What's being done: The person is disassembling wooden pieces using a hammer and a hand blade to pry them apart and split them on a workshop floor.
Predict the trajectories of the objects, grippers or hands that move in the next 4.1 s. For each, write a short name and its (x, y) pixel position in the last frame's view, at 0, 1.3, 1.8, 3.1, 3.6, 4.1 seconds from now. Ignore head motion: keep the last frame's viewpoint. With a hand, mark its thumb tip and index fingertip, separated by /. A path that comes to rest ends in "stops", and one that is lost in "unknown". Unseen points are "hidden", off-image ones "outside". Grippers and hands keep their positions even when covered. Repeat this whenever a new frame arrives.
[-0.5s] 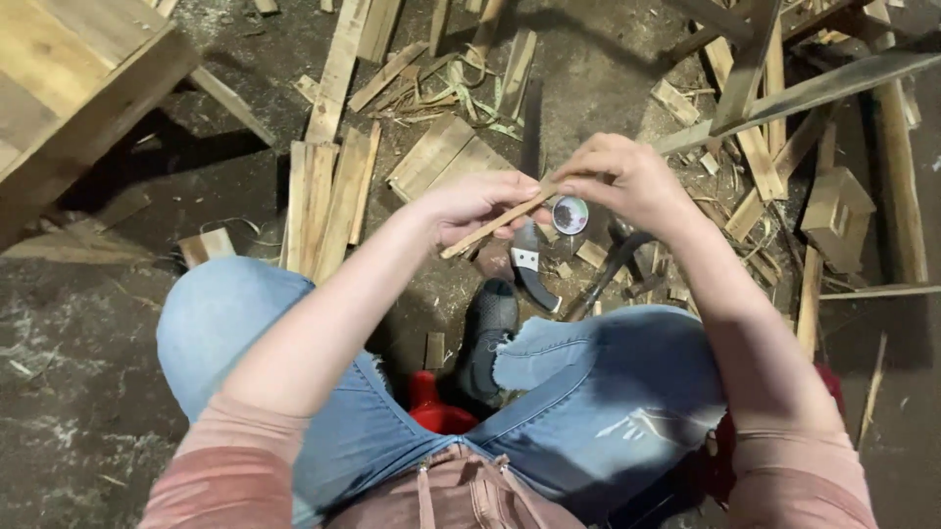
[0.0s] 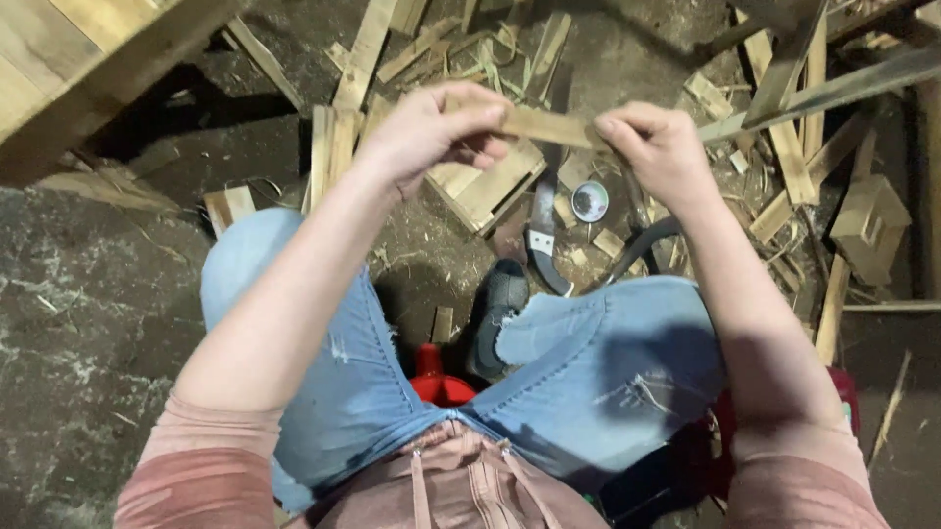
thin wooden strip: (532, 123) (554, 147) (507, 159) (502, 174) (497, 171) (495, 171)
square slatted wooden box: (484, 172) (473, 160) (480, 131) (482, 117) stops
left hand: (504, 119)/(513, 114) (467, 187)/(421, 195) (425, 141)/(419, 138) (470, 192)/(463, 182) (463, 190)/(456, 177) (462, 186)/(455, 175)
right hand: (603, 126)/(593, 139) (583, 146)/(580, 139) (539, 149)/(535, 149) (534, 168)/(546, 166) (532, 166)/(539, 159) (532, 169)/(538, 162)

